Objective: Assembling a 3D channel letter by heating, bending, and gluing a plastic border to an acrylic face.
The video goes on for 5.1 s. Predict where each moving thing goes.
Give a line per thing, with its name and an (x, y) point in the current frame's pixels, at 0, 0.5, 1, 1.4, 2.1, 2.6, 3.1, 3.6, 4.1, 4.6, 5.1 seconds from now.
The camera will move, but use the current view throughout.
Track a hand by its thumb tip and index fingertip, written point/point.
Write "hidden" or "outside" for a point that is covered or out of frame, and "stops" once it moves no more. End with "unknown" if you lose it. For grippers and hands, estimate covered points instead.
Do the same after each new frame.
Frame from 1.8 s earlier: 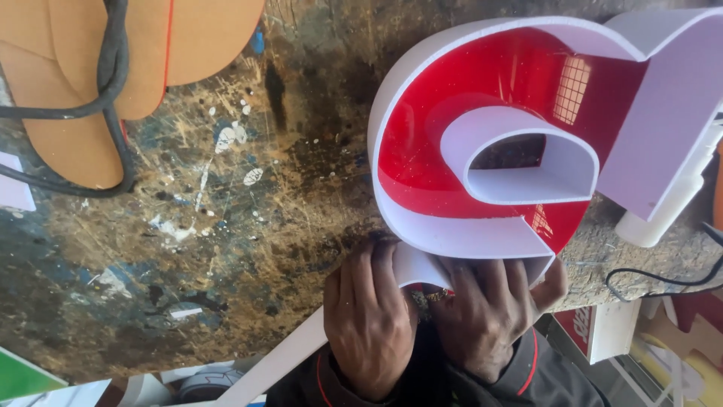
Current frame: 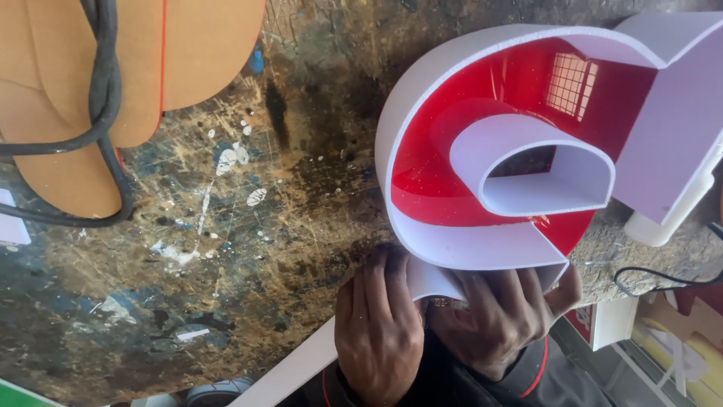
small white glue bottle with nozzle: hidden hidden hidden outside outside outside (452, 345) (469, 378) (470, 368) (455, 356) (475, 394)
long white plastic border strip: (427, 280) (426, 282) (426, 282) (427, 284) (418, 258) (412, 258) (406, 247) (406, 244) (410, 252) (416, 264) (413, 260)
left hand: (401, 268)/(400, 250) (398, 270)/(398, 253) (404, 276)/(404, 255) (399, 277)/(403, 268) (389, 269)/(400, 263) (387, 266)/(381, 249) (386, 257)/(383, 257) (378, 257)/(378, 248) (377, 274)/(385, 253) (368, 289)/(388, 257) (389, 278)/(388, 261)

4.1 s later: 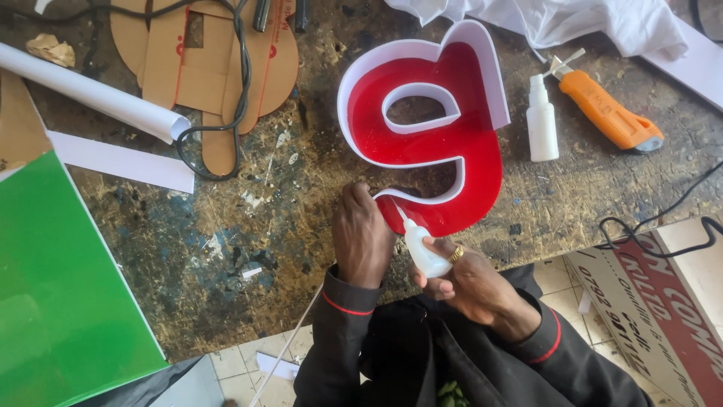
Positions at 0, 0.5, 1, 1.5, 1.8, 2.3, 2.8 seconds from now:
small white glue bottle with nozzle: (425, 250) (419, 251) (432, 271) (538, 59) (518, 45) stops
left hand: (367, 210)/(369, 191) (357, 209)/(368, 189) (376, 213)/(368, 190) (372, 212)/(365, 196) (365, 200)/(365, 197) (362, 175)/(364, 185) (357, 200)/(364, 180)
right hand: (426, 235)/(410, 259) (419, 237)/(406, 258) (432, 263)/(426, 287) (524, 74)/(550, 55) (507, 126)/(505, 121) (381, 198)/(409, 192) (417, 182)/(408, 192)

